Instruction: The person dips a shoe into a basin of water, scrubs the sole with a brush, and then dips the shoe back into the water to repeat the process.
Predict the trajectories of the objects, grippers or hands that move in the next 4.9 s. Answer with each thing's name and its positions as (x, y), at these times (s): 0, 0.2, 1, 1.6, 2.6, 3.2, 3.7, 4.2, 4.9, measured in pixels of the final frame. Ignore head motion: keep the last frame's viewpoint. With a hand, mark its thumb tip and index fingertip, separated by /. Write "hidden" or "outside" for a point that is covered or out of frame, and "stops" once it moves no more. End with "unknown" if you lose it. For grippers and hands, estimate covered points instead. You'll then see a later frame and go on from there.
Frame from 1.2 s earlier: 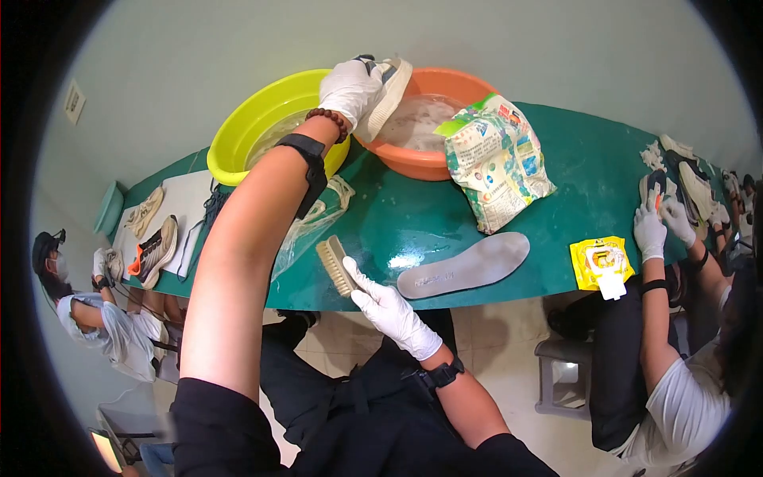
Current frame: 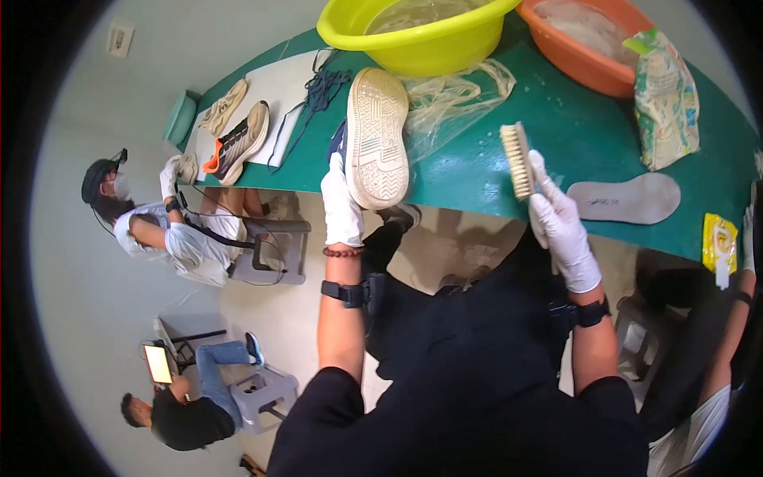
white and navy sneaker: (376, 138) (370, 139) (402, 147) (403, 147) (399, 144) (397, 150) stops
beige scrubbing brush: (521, 167) (522, 164) (514, 162) (412, 138) (395, 133) (437, 99) (448, 86) (454, 89) (426, 104)
left hand: (334, 157)/(351, 150) (335, 156)/(352, 146) (363, 159)/(385, 149) (359, 159)/(388, 154) (361, 159)/(388, 153) (365, 165)/(384, 155) (362, 166)/(382, 158) (363, 171)/(382, 162) (360, 165)/(381, 157)
right hand: (532, 199)/(528, 162) (531, 196)/(530, 160) (518, 196)/(525, 155) (436, 164)/(411, 129) (410, 156)/(393, 128) (436, 107)/(431, 106) (449, 95)/(450, 101) (457, 91)/(455, 101) (422, 120)/(415, 111)

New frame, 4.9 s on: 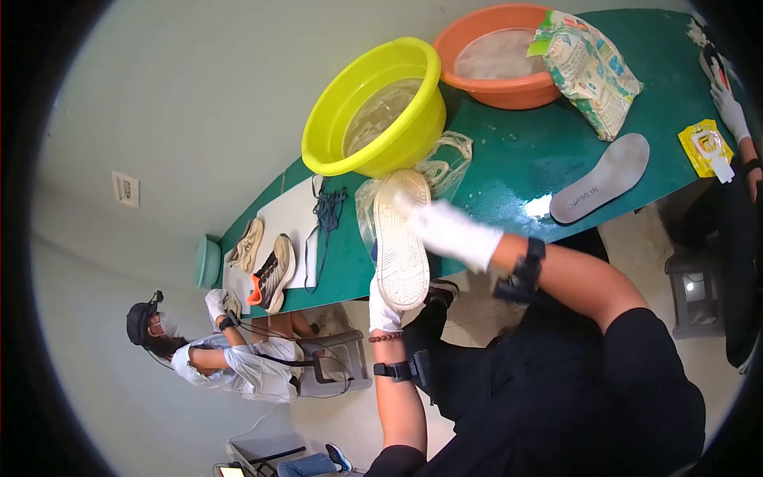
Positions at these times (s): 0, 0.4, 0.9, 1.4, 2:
beige scrubbing brush: (405, 198) (386, 238) (410, 255) (424, 249) (408, 302)
right hand: (407, 213)/(401, 207) (411, 258)/(386, 236) (443, 275)/(410, 252) (440, 276)/(421, 246) (443, 311)/(400, 306)

